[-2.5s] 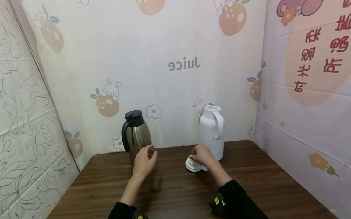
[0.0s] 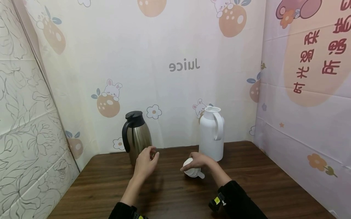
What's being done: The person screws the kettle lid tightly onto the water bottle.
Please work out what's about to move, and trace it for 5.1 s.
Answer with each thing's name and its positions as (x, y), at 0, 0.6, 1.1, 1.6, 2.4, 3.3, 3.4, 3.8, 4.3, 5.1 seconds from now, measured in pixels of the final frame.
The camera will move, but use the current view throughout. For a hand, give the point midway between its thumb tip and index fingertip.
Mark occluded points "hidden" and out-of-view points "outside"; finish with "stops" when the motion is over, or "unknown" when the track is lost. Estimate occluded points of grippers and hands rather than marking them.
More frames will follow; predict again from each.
white kettle lid: (192, 169) (186, 155) (187, 143) (190, 141) (195, 141) (211, 138) (216, 139) (230, 139) (240, 136) (245, 136)
left hand: (162, 152) (162, 152) (163, 153) (163, 153) (164, 154) (165, 156) (166, 155) (166, 152) (178, 144) (211, 128)
right hand: (191, 167) (189, 149) (194, 135) (197, 133) (199, 130) (215, 128) (219, 128) (234, 128) (245, 126) (250, 126)

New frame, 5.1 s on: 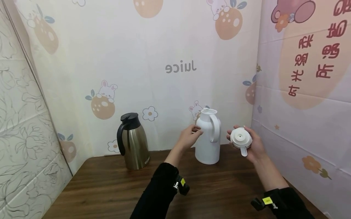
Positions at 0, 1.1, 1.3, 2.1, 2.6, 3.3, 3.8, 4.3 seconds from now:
white thermos kettle: (208, 137) (210, 139) (209, 140) (207, 142) (207, 143) (201, 149) (194, 155) (186, 160)
left hand: (207, 130) (217, 130) (212, 131) (210, 129) (203, 129) (192, 132) (182, 137) (172, 143)

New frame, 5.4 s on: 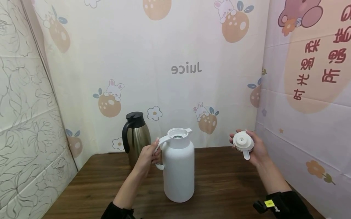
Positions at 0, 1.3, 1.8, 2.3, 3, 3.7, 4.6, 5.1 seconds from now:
white kettle lid: (243, 142) (232, 143) (225, 139) (208, 127) (187, 124) (174, 128) (171, 134) (171, 134)
left hand: (162, 148) (154, 150) stops
right hand: (248, 131) (236, 133) (227, 129) (208, 119) (186, 117) (170, 124) (164, 135) (164, 136)

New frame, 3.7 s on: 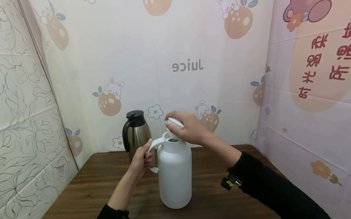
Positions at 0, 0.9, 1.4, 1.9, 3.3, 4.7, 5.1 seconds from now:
white kettle lid: (175, 127) (171, 134) stops
right hand: (171, 123) (165, 135) (164, 136) (164, 137) (165, 133) (165, 138) (165, 138)

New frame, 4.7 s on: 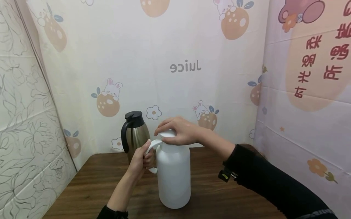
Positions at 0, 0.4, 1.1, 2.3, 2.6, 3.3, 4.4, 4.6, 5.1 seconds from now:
right hand: (164, 138) (163, 138) (163, 135) (164, 136) (163, 135) (164, 134) (163, 133) stops

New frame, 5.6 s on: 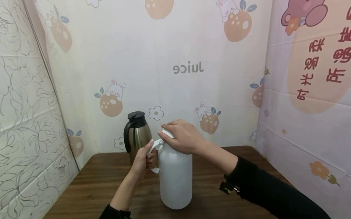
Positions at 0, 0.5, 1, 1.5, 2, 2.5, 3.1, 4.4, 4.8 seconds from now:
right hand: (165, 131) (167, 135) (166, 139) (164, 137) (164, 133) (166, 135) (166, 139) (165, 133) (166, 135)

